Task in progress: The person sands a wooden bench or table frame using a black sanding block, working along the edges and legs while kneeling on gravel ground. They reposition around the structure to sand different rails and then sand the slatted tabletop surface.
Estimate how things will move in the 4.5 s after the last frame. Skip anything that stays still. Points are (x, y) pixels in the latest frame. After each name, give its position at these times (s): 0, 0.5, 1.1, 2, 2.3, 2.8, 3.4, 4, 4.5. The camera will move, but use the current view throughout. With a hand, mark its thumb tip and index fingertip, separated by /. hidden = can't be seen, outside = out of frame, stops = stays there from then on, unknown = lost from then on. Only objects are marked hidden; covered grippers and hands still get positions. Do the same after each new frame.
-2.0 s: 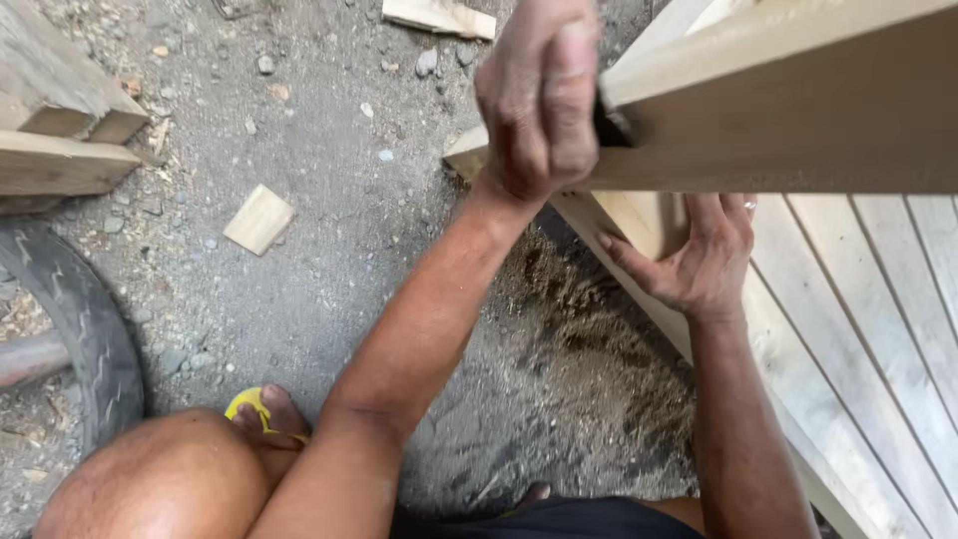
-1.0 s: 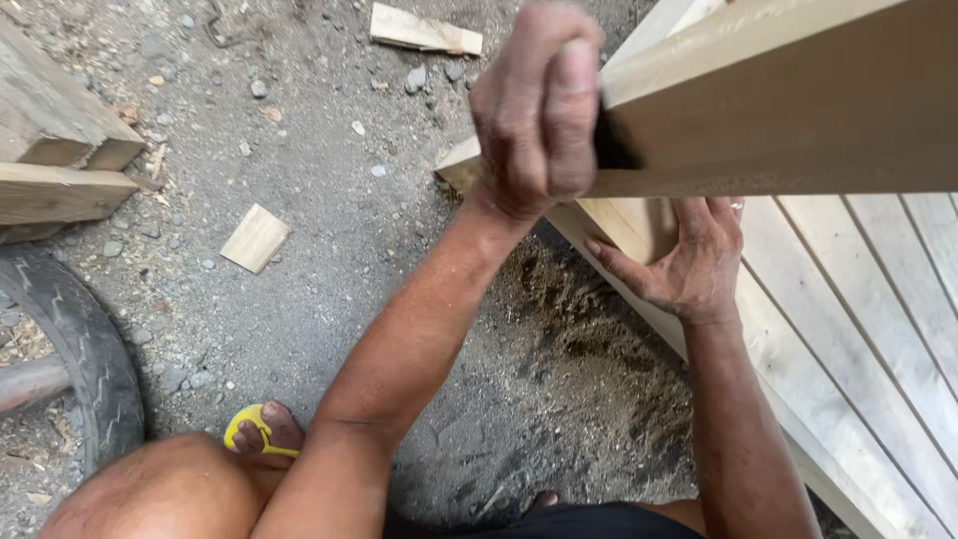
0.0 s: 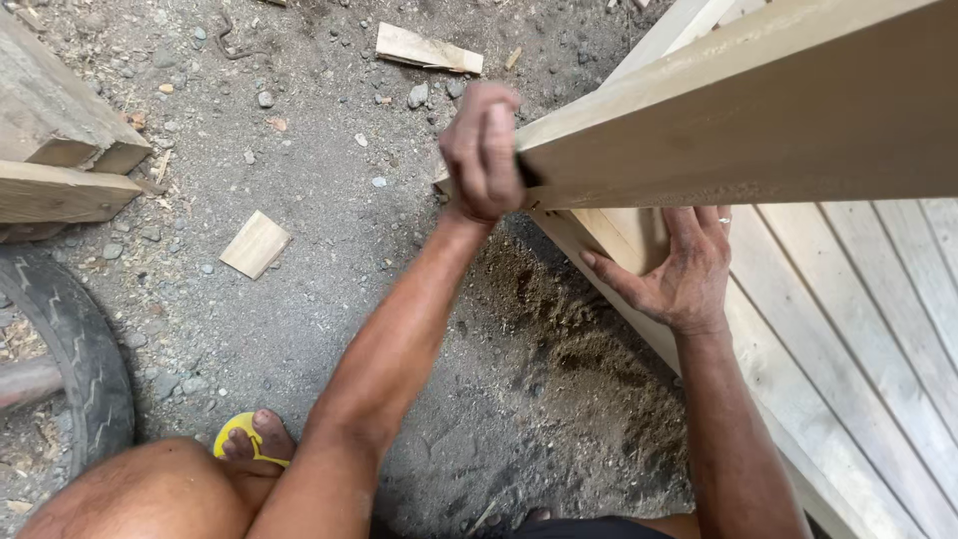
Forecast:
black sanding block: (525, 169) (517, 168) (620, 192) (526, 167) (605, 176) (607, 167) (502, 170) (477, 191) (502, 213)
left hand: (492, 113)/(515, 113) (513, 98)/(529, 97) (648, 128)/(663, 66) (537, 115)/(534, 101) (609, 124)/(622, 110) (612, 103)/(609, 152) (506, 158)/(500, 175) (501, 243)/(479, 199) (512, 242)/(488, 199)
right hand: (589, 257)/(646, 174) (592, 258)/(649, 180) (607, 294)/(645, 220) (609, 299)/(641, 227) (610, 293)/(644, 227) (612, 298)/(641, 235) (605, 290)/(643, 227) (600, 275)/(658, 209) (592, 265)/(651, 200)

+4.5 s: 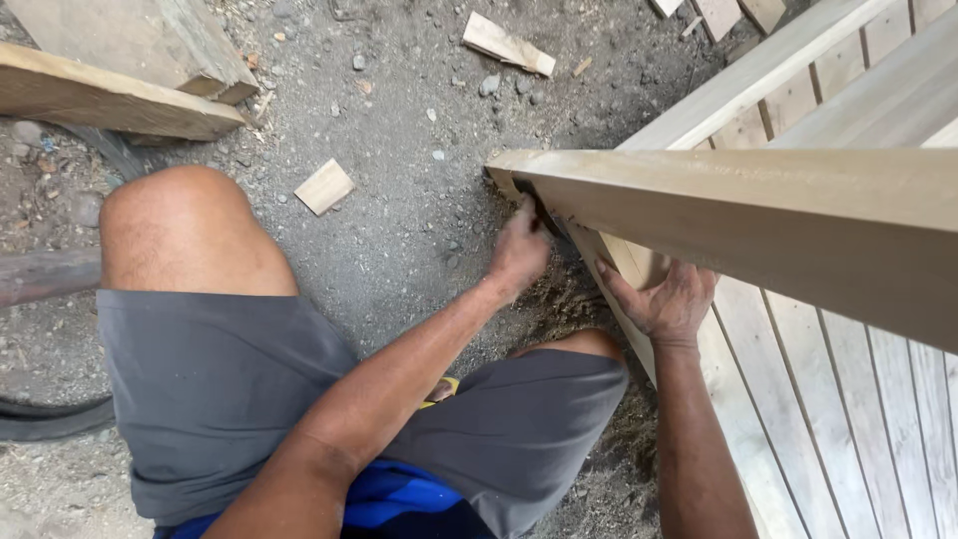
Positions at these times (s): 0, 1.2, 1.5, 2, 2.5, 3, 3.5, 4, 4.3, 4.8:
black sanding block: (534, 202) (531, 170) (549, 188) (570, 193) (538, 176) (560, 194) (539, 172) (554, 202) (545, 197) (526, 192)
left hand: (537, 230)/(525, 186) (514, 160)/(525, 175) (529, 183)/(550, 187) (533, 176)/(544, 189) (530, 180)/(546, 197) (528, 172)/(536, 182) (529, 176)/(531, 187) (521, 175)/(520, 176) (517, 182)/(532, 183) (515, 187)/(537, 198)
right hand: (601, 267)/(667, 224) (619, 261)/(705, 200) (631, 263)/(721, 200) (643, 264)/(740, 201) (651, 267)/(747, 205) (648, 269)/(737, 208) (650, 270)/(731, 216) (635, 277)/(703, 235) (634, 279)/(697, 240) (634, 281)/(696, 246)

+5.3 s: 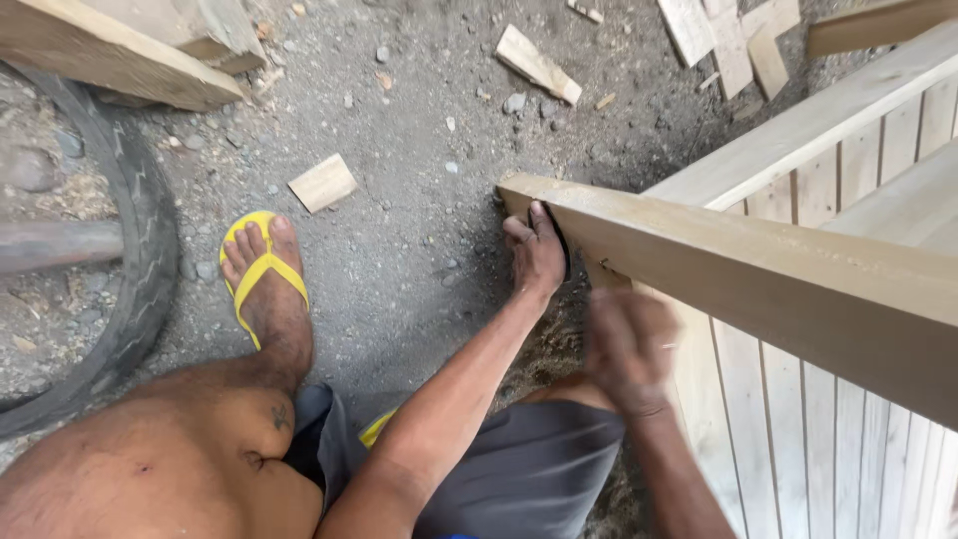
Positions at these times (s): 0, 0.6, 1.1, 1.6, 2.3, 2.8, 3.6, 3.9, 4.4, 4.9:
black sanding block: (552, 229) (516, 204) (515, 247) (534, 220) (499, 229) (494, 229) (500, 226) (500, 227) (516, 240) (506, 236)
left hand: (535, 197)/(533, 211) (510, 185)/(513, 169) (520, 231)/(526, 223) (604, 226)/(667, 114) (615, 265)/(675, 191) (607, 263)/(673, 189) (609, 258)/(669, 184) (609, 259)/(671, 190) (613, 261)/(673, 182) (612, 260)/(677, 182)
right hand: (593, 311)/(599, 289) (513, 234)/(540, 197) (505, 245)/(550, 233) (534, 202)/(554, 207) (524, 207)/(528, 218) (517, 211)/(520, 224) (525, 211)/(521, 228) (539, 209)/(530, 227) (530, 212)/(523, 230) (527, 210)/(524, 229)

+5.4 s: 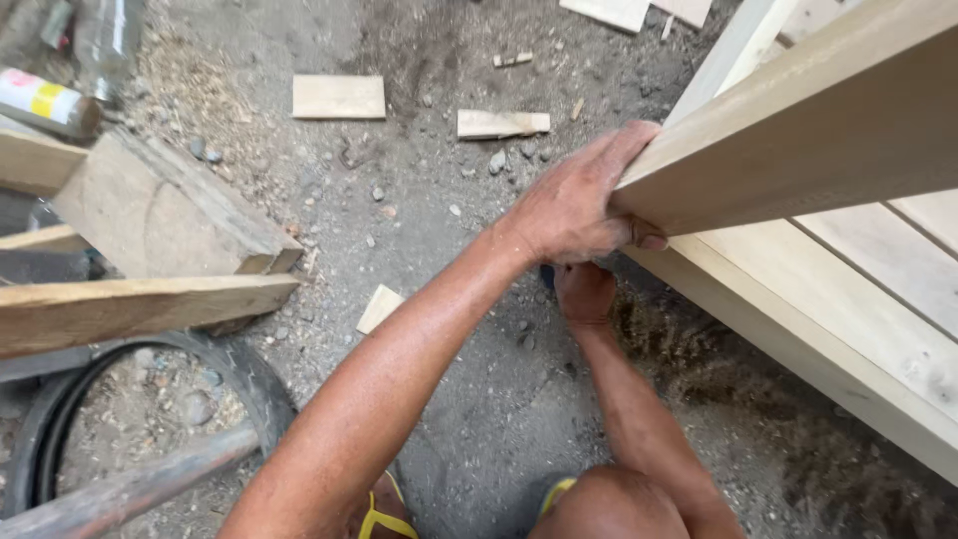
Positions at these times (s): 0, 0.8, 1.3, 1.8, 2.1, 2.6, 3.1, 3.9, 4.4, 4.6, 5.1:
black sanding block: (548, 275) (564, 276) (575, 276) (539, 237) (544, 223) (562, 229) (530, 225) (537, 218) (533, 216) (541, 212) (527, 209)
left hand: (659, 247)/(669, 140) (672, 242)/(674, 122) (599, 218)/(559, 166) (540, 243)/(551, 261) (570, 243)/(573, 244) (590, 251)/(581, 239) (569, 240)/(577, 237) (563, 233)/(557, 225) (565, 238)/(553, 225) (557, 221)/(569, 217) (579, 224)/(564, 214)
right hand: (562, 240)/(573, 253) (557, 245)/(573, 252) (559, 254)/(566, 259) (582, 309)/(567, 283) (632, 249)/(609, 228) (615, 252)/(614, 220) stops

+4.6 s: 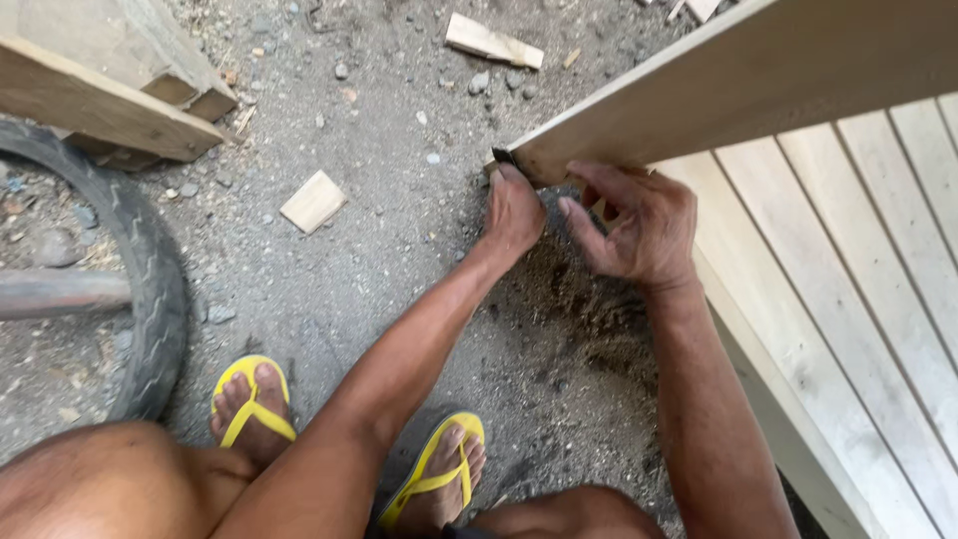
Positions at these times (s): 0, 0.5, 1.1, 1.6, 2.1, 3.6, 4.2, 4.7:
black sanding block: (504, 157) (492, 151) (492, 160) (494, 165) (484, 165) (518, 163) (505, 173) (529, 176)
left hand: (518, 170)/(530, 171) (538, 180)/(526, 166) (525, 190)/(526, 182) (517, 182)/(516, 179) (520, 194)/(529, 190) (548, 191)/(536, 183) (541, 208)/(549, 211) (551, 199)/(554, 209)

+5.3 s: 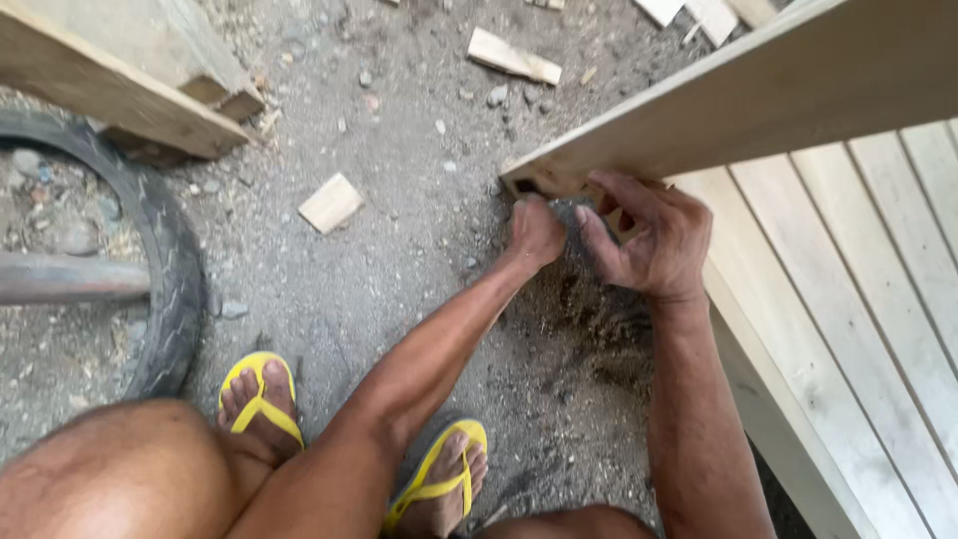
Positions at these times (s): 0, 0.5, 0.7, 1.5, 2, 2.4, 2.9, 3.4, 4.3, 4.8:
black sanding block: (527, 187) (514, 176) (509, 172) (526, 150) (569, 149) (592, 144) (572, 149) (543, 164) (538, 156) (537, 151)
left hand: (545, 221)/(549, 219) (535, 198)/(536, 195) (534, 200)/(532, 193) (543, 180)/(532, 165) (533, 175)/(557, 132) (553, 184)/(555, 134) (555, 192)/(539, 139) (559, 183)/(550, 134) (550, 189)/(548, 149) (539, 184)/(540, 152)

